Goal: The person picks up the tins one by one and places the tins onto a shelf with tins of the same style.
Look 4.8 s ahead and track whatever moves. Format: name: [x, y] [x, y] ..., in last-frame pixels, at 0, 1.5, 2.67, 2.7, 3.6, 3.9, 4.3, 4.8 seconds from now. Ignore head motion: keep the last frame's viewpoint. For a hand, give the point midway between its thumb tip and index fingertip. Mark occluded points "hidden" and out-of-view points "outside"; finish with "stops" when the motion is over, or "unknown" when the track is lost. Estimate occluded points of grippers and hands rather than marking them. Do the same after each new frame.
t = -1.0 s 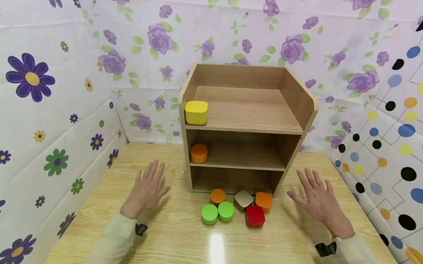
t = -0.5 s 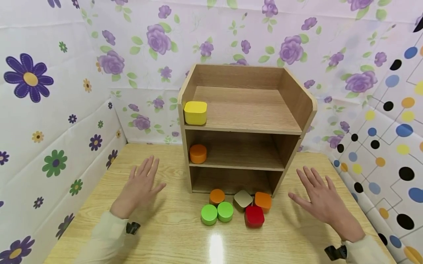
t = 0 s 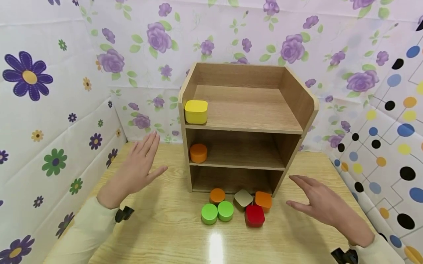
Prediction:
orange square tin: [264, 201] [264, 200] [272, 201] [272, 200] [250, 181] [242, 163] [234, 133] [225, 114]
left hand: [162, 151] [188, 110] unknown
right hand: [284, 188] [261, 198] [268, 199] [268, 198] [247, 177] [239, 161] [233, 132] [224, 114]

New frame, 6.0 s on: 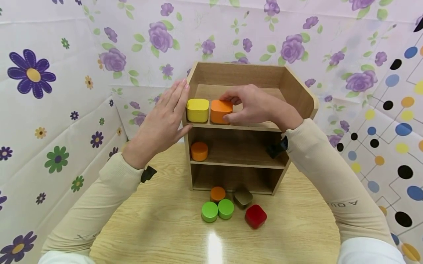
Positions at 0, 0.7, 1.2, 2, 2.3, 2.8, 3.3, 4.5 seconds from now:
right hand: [219, 111] [233, 110] [241, 136] [250, 190] [253, 197] [252, 207] [251, 213] [255, 209]

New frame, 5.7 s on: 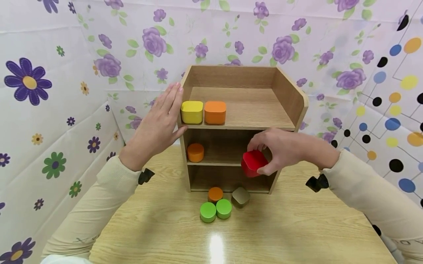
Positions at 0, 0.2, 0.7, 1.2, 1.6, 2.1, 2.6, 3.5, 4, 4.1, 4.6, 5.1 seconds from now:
red square tin: [254, 164] [254, 156] [251, 137] [243, 121] [242, 111] stops
right hand: [251, 161] [250, 154] [249, 135] [241, 119] [239, 110] [237, 111] [238, 108] [243, 128] [239, 160] [238, 166] [235, 184] [236, 192]

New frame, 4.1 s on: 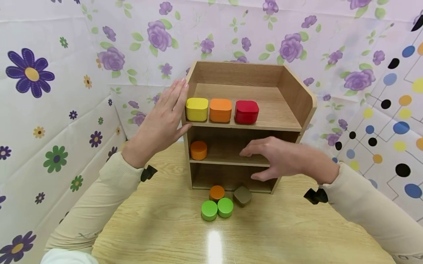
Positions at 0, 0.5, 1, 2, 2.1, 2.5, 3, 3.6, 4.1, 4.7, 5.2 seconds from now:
gold square tin: [242, 196] [242, 196] [242, 196] [247, 199] [249, 200] [253, 202] [263, 193] [279, 169] [284, 146] [285, 122] [283, 111]
right hand: [243, 166] [239, 184] [239, 191] [243, 200] [245, 201] [248, 203] [256, 193] [269, 168] [275, 145] [278, 122] [277, 110]

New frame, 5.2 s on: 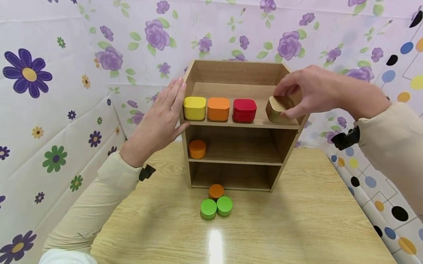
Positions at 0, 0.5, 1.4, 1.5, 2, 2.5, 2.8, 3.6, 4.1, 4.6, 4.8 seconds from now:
right hand: [275, 108] [271, 109] [269, 110] [269, 109] [265, 107] [245, 135] [235, 157] [226, 192] [226, 198] [224, 202] [224, 203]

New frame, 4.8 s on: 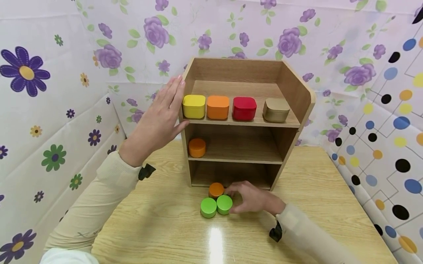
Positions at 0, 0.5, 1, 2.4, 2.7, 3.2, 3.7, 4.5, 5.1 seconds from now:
green round tin: [224, 205] [224, 204] [226, 207] [224, 176] [222, 166] [219, 152] stops
right hand: [223, 201] [222, 202] [225, 205] [223, 175] [222, 165] [218, 152] [218, 148] [221, 147] [228, 162]

